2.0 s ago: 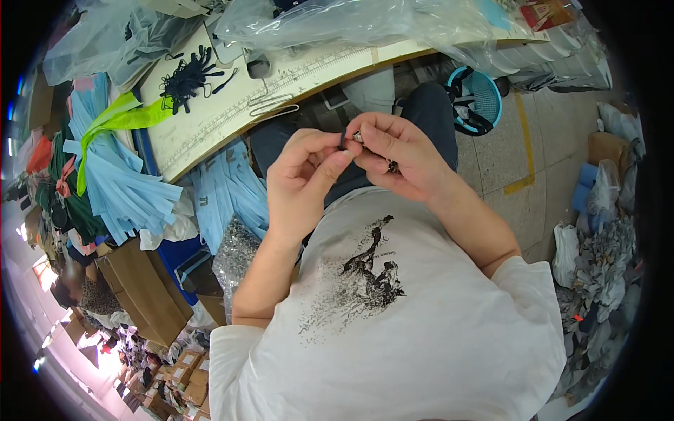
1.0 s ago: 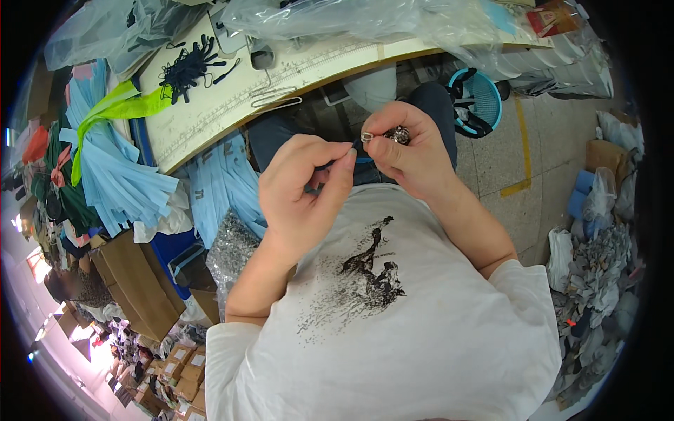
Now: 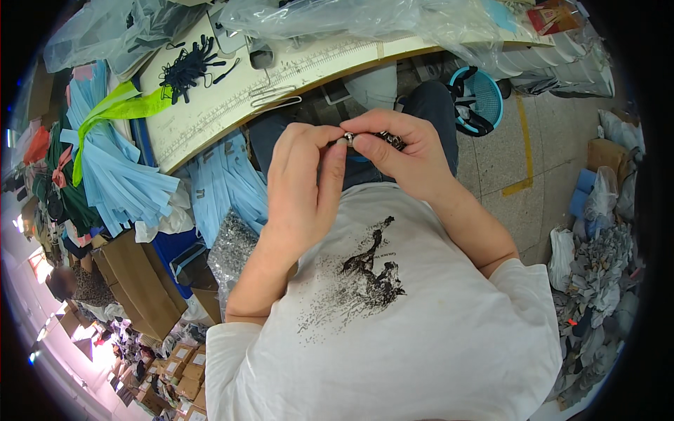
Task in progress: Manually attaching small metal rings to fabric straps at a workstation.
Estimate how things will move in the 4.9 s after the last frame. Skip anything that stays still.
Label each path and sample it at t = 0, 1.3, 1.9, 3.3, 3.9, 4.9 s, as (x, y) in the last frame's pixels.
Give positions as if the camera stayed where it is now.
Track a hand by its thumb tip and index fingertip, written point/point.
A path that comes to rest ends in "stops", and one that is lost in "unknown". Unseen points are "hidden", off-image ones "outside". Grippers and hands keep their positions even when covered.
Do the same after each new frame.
handful of small metal rings: (392, 140) (385, 133) (377, 139) (399, 157) (390, 152) (396, 165)
navy fabric strap: (335, 141) (343, 140) (341, 147) (351, 127) hidden hidden
small metal ring: (349, 137) hidden (337, 153) (331, 144) hidden hidden
left hand: (342, 152)/(338, 138) (345, 158)/(338, 139) (342, 160)/(335, 148) (330, 156)/(323, 139) outside (298, 134)/(302, 118)
right hand: (360, 146)/(348, 129) (364, 138)/(361, 136) (350, 151)/(350, 145) (377, 112)/(367, 117) (383, 120)/(370, 134) (376, 123)/(356, 130)

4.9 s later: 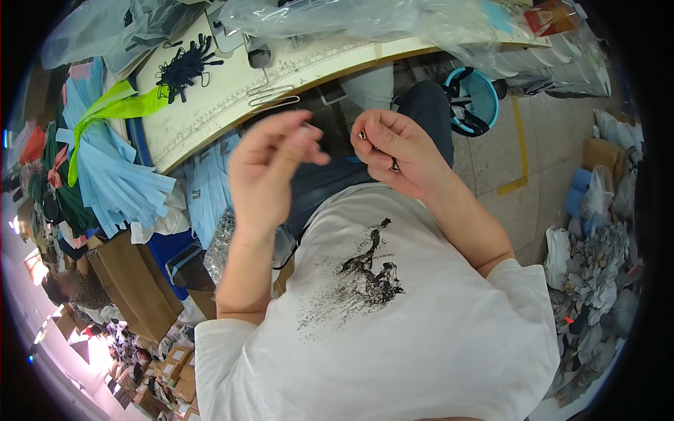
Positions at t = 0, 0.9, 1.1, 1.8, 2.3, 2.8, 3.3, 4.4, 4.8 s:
handful of small metal rings: (395, 165) (397, 165) (391, 138) (389, 136) (392, 130) (394, 131) (391, 131) (385, 135) (390, 132)
navy fabric strap: (306, 124) (350, 141) (348, 142) (338, 146) (343, 153) (354, 136) stops
small metal ring: (362, 135) (358, 137) (353, 138) (349, 139) (346, 150) hidden hidden hidden hidden
left hand: (298, 134)/(301, 118) (341, 151)/(338, 144) (339, 153)/(337, 146) (345, 154)/(339, 140) (347, 158)/(339, 150) (344, 150)/(342, 134) stops
right hand: (375, 123)/(354, 130) (373, 135)/(349, 127) (365, 141)/(344, 133) (362, 138)/(351, 136) (367, 121)/(357, 126) (368, 124)/(357, 129) (367, 126)/(354, 131) (357, 142)/(355, 138) (360, 136)/(358, 134)

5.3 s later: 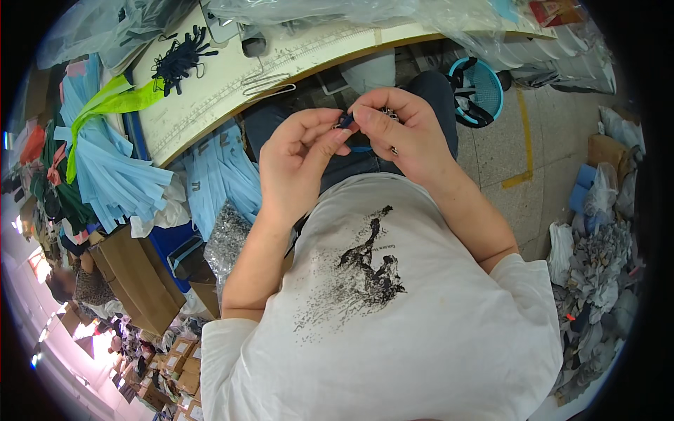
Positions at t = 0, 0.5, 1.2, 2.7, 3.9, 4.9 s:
handful of small metal rings: (390, 114) (397, 146) (392, 127) (402, 150) (406, 151) (394, 118)
navy fabric strap: hidden hidden hidden (295, 129) (339, 121) (347, 132)
left hand: (338, 133)/(337, 112) (331, 142)/(335, 120) outside (309, 132)/(292, 117) (331, 132)/(334, 126) (349, 141)/(344, 129)
right hand: (363, 113)/(352, 113) (377, 94)/(361, 96) (382, 92)/(365, 103) (378, 113)/(355, 111) (378, 116)/(357, 113) (366, 119)/(349, 112)

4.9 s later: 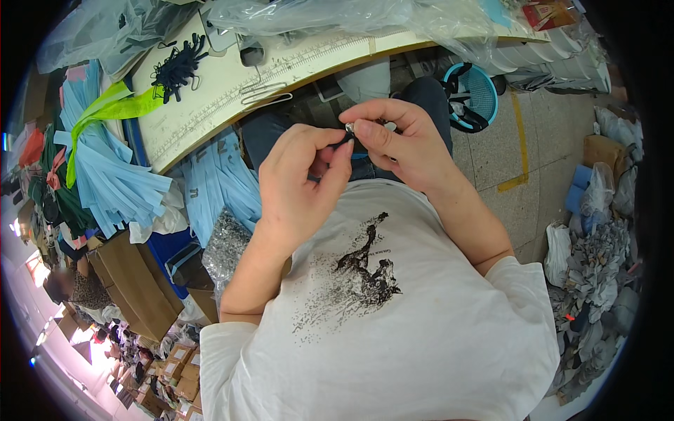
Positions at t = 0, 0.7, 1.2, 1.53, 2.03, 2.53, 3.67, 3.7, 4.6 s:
handful of small metal rings: (388, 125) (389, 126) (387, 125) (372, 124) (390, 120) (381, 124) (380, 129) (379, 132) (384, 127)
navy fabric strap: (342, 140) (339, 138) (337, 133) (336, 129) (335, 123) (337, 139) (342, 146) (342, 148) (345, 133)
small metal ring: (350, 127) (347, 127) (342, 124) (333, 124) (343, 122) (345, 133) hidden hidden hidden
left hand: (344, 149)/(339, 137) (341, 146)/(337, 136) (333, 136)/(331, 130) (314, 137)/(312, 134) (338, 134)/(336, 113) (345, 144)/(338, 129) (343, 156)/(336, 141) (343, 157)/(334, 144) (338, 148)/(340, 139)
right hand: (361, 127)/(344, 120) (360, 128)/(345, 119) (351, 129)/(340, 117) (338, 131)/(333, 120) (355, 126)/(347, 118) (358, 125)/(347, 129) (357, 133)/(349, 130) (354, 138)/(347, 135) (355, 135)/(352, 126)

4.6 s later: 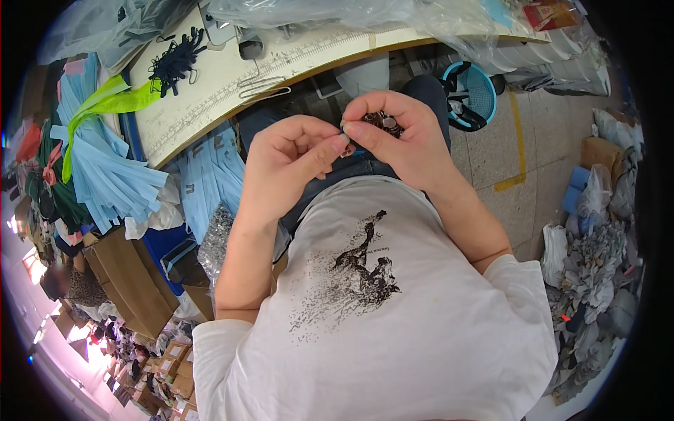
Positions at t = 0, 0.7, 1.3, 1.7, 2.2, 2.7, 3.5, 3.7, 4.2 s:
handful of small metal rings: (383, 122) (383, 120) (388, 116) (395, 148) (396, 139) (393, 145) (380, 157) (376, 161) (397, 154)
navy fabric strap: (343, 128) (349, 137) (339, 123) (347, 118) (349, 116) (338, 114) hidden hidden hidden
small metal ring: hidden (344, 155) (331, 128) (334, 126) (329, 133) (318, 125) hidden hidden hidden
navy fabric strap: hidden hidden hidden hidden hidden hidden hidden (187, 90) (212, 112)
left hand: (337, 143)/(338, 134) (342, 146)/(338, 138) (336, 141)/(329, 121) (335, 140)/(333, 116) (331, 144)/(327, 123) (312, 133)/(313, 108) (191, 66)/(181, 62) (203, 83)/(194, 82) (184, 102)/(191, 105)
right hand: (354, 130)/(351, 121) (357, 127)/(352, 117) (356, 121)/(356, 117) (366, 109)/(359, 107) (375, 100)/(365, 98) (368, 104)/(361, 104) (354, 121)/(334, 129) (351, 125)/(337, 132) (373, 116)/(350, 117)

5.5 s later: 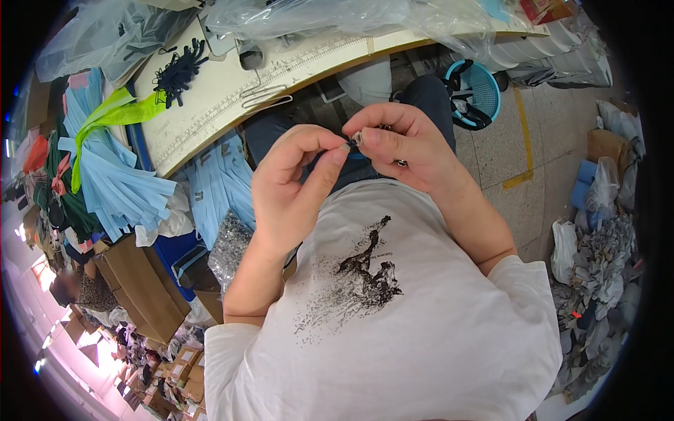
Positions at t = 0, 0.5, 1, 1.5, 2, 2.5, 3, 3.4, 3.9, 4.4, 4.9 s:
handful of small metal rings: (401, 162) (388, 131) (385, 128) (387, 114) (388, 120) (390, 120) (384, 124) (388, 121) (382, 127) (383, 127) (394, 152)
navy fabric strap: (350, 143) (347, 145) (339, 143) (347, 138) (350, 131) stops
small metal ring: (357, 138) (352, 140) (344, 138) (336, 149) hidden hidden hidden hidden hidden (332, 135) (332, 136)
left hand: (339, 158)/(336, 145) (337, 154)/(335, 146) (342, 151)/(333, 140) (340, 161)/(330, 144) (343, 148)/(343, 130) (333, 141)/(336, 128) (336, 147)/(333, 134) (336, 145)/(332, 133) (331, 139)/(328, 125) (333, 148)/(327, 120) (332, 148)/(327, 131)
right hand: (369, 133)/(349, 130) (363, 137)/(348, 133) (358, 131)/(346, 127) (366, 118)/(355, 108) (367, 125)/(358, 113) (367, 123)/(358, 108) (359, 130)/(347, 119) (361, 126)/(350, 118) (351, 134)/(350, 119) (351, 139)/(353, 132) (365, 114)/(353, 119)

